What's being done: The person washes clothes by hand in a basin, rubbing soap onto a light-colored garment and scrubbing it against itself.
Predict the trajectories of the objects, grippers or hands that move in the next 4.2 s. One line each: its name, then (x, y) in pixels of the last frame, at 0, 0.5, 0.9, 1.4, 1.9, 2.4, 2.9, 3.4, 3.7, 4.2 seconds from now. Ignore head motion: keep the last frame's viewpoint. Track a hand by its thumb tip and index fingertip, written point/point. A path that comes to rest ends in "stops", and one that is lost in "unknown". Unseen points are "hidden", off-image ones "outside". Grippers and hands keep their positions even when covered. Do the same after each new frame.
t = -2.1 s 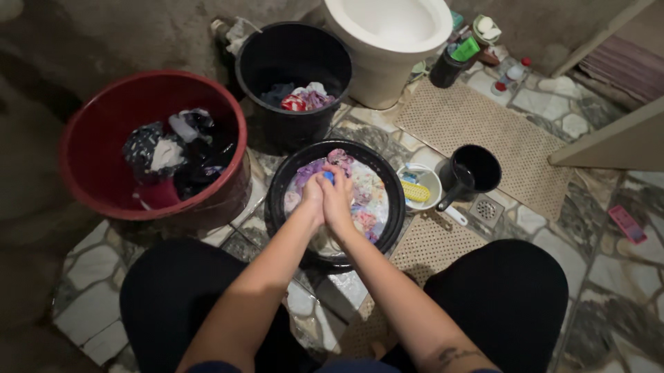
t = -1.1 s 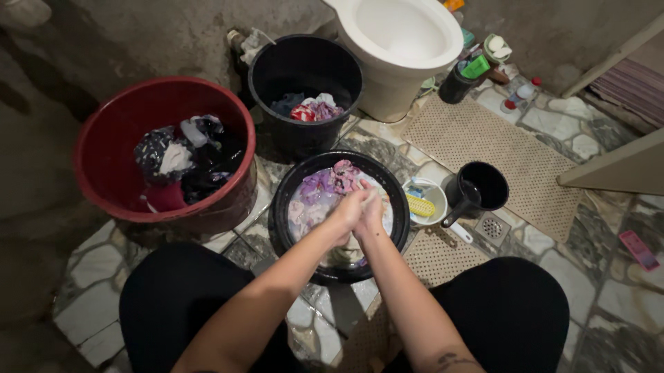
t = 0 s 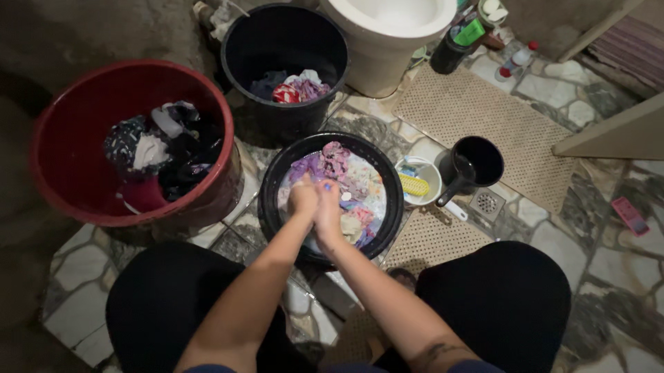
cream-colored garment: (334, 220) (331, 215) (331, 215) (337, 188) (351, 208) (359, 194) (353, 199) (350, 203) (350, 181) (356, 176)
left hand: (308, 177)/(312, 192) (315, 183)/(322, 169) (301, 182)/(315, 183) (330, 140)/(339, 136) (341, 172)/(349, 177) (373, 180)/(372, 175) (343, 152)/(358, 162) (357, 186)/(361, 195) (354, 162)/(358, 164) (298, 141)/(319, 160)
right hand: (324, 188)/(321, 185) (381, 196)/(375, 193) (334, 182)/(324, 188) (339, 184)/(334, 174) (347, 170)/(351, 172) (372, 174)/(375, 180) (380, 162)/(363, 162) (368, 154)/(371, 161) (370, 152)/(355, 152) (369, 158)/(361, 149)

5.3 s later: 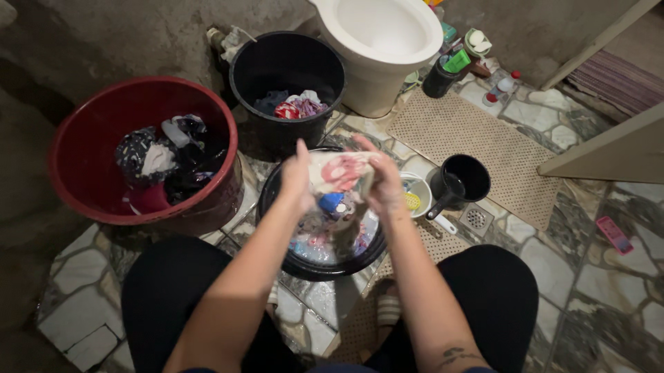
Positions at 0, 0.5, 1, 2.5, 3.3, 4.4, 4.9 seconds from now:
cream-colored garment: (340, 173) (340, 214) (358, 163) (344, 207) (337, 186) (347, 189) (327, 193)
left hand: (306, 142)/(324, 156) (339, 182)/(351, 189) (348, 169)/(351, 167) (340, 179)/(349, 183) (328, 156)/(325, 133) (333, 172)/(333, 181) (332, 156)/(322, 161)
right hand: (365, 158)/(357, 154) (338, 180)/(341, 177) (366, 132)/(369, 123) (353, 165)/(351, 173) (363, 174)/(351, 162) (368, 159)/(354, 161) (341, 188)/(337, 168)

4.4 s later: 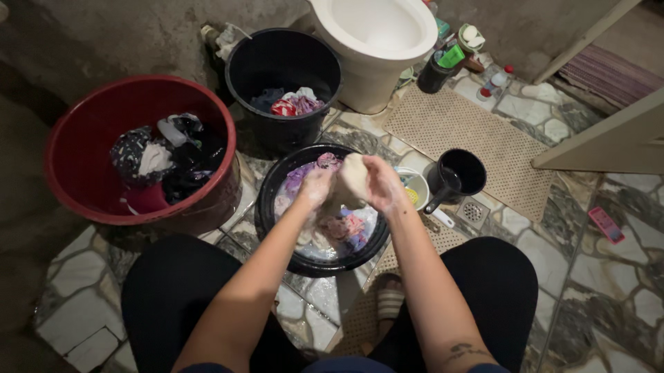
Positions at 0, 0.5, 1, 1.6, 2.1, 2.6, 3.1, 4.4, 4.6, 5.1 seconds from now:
cream-colored garment: (345, 186) (325, 191) (327, 183) (341, 201) (333, 197) (328, 181) (340, 202) (346, 203) (335, 185) (330, 177)
left hand: (331, 170)/(331, 179) (329, 154)/(319, 159) (302, 143)/(316, 156) (351, 180)/(342, 171) (347, 165)/(346, 177) (293, 150)/(313, 159) (342, 182)/(348, 188) (350, 212)/(354, 210) (333, 160)/(343, 159) (301, 140)/(325, 147)
right hand: (365, 156)/(351, 158) (339, 185)/(334, 166) (355, 158)/(350, 152) (356, 159)/(362, 169) (348, 160)/(343, 158) (348, 163)/(340, 164) (350, 178)/(348, 173) (331, 164)/(324, 159) (348, 174)/(341, 162) (387, 154)/(365, 142)

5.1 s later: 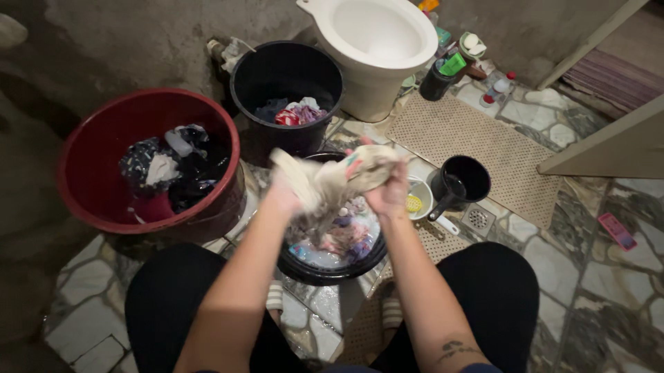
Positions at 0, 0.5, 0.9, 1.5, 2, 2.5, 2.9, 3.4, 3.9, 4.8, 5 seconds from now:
cream-colored garment: (332, 183) (332, 211) (331, 182) (337, 211) (342, 210) (317, 161) (328, 201) (340, 203) (335, 186) (347, 208) (338, 189)
left hand: (303, 148)/(327, 154) (339, 189)/(344, 193) (316, 153)/(335, 156) (343, 189)/(347, 193) (344, 230)/(347, 232) (280, 133)/(320, 129) (317, 170)/(339, 176) (340, 176)/(347, 185) (306, 157)/(311, 157) (350, 217)/(351, 216) (336, 165)/(345, 174)
right hand: (387, 161)/(365, 149) (336, 184)/(337, 189) (347, 189)/(347, 189) (334, 185)/(336, 191) (339, 160)/(337, 167) (339, 213)/(335, 205) (327, 177)/(324, 176) (350, 181)/(354, 173) (382, 168)/(366, 155) (342, 166)/(335, 162) (356, 180)/(347, 166)

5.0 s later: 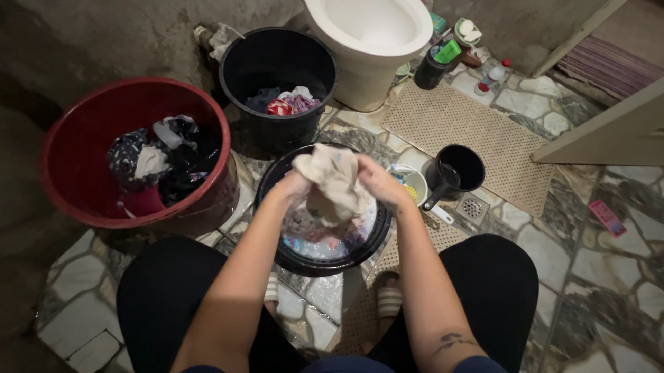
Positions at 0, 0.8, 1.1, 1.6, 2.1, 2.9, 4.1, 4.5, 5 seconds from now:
cream-colored garment: (333, 183) (328, 198) (332, 200) (325, 166) (322, 200) (332, 206) (339, 198) (334, 206) (309, 156)
left hand: (331, 160)/(340, 168) (328, 170)/(346, 181) (331, 169)/(344, 189) (307, 135)/(337, 147) (326, 180)/(343, 183) (323, 216)/(319, 222) (335, 188)/(342, 190) (339, 201)/(345, 198) (283, 124)/(314, 136)
right hand: (351, 175)/(342, 161) (334, 182)/(340, 171) (339, 172)/(338, 174) (337, 191)/(340, 170) (324, 176)/(326, 182) (331, 179)/(327, 169) (343, 176)/(344, 172) (340, 161)/(341, 168) (350, 193)/(344, 186)

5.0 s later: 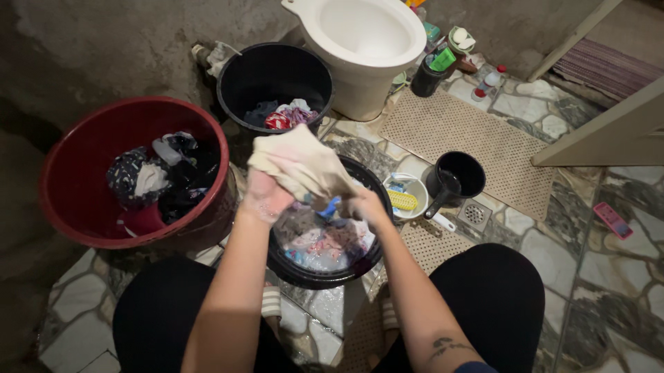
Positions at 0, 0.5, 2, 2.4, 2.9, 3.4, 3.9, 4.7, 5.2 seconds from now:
cream-colored garment: (301, 169) (335, 210) (335, 200) (323, 209) (345, 192) (323, 214) (335, 195) (321, 178) (325, 208)
left hand: (273, 139)/(305, 149) (325, 195)/(338, 201) (329, 186)/(334, 194) (325, 184)/(327, 189) (321, 163)/(331, 167) (329, 177)/(340, 181) (326, 189)/(333, 178) (300, 155)/(323, 156) (336, 187)/(347, 190)
right hand: (344, 204)/(338, 197) (345, 187)/(343, 189) (329, 191)/(344, 178) (340, 197)/(334, 198) (382, 159)/(372, 149) (322, 191)/(328, 195) (380, 143)/(373, 148) (368, 166)/(353, 162) (326, 196)/(333, 187)

